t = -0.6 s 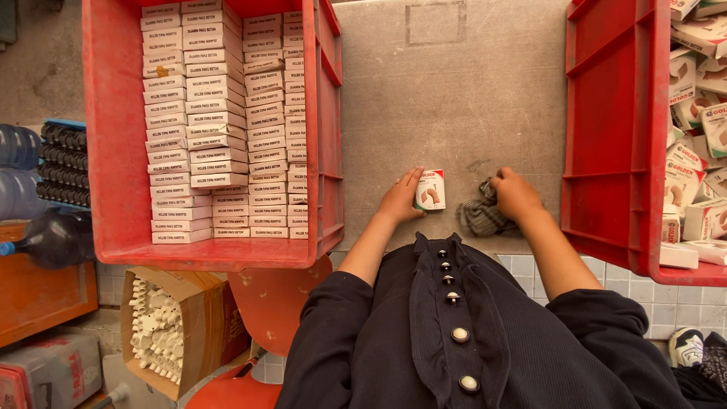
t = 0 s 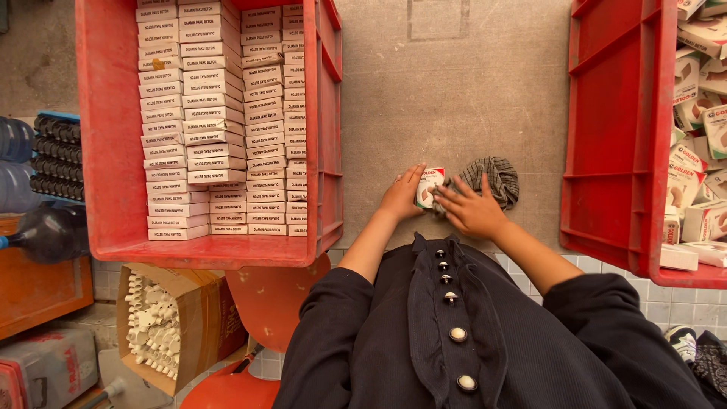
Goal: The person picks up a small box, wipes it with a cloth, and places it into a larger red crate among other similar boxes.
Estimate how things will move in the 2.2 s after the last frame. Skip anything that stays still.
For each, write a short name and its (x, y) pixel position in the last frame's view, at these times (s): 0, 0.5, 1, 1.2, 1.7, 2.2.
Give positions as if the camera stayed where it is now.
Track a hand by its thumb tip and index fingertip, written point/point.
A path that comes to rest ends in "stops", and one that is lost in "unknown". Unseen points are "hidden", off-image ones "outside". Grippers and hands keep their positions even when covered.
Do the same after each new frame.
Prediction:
grey striped cloth: (488, 185) (489, 185) (485, 182) (476, 188) stops
right hand: (445, 214)/(434, 197) (439, 203)/(430, 186) (435, 194)/(422, 176) (421, 200)/(409, 178) (415, 189)/(408, 176) (418, 200)/(406, 183)

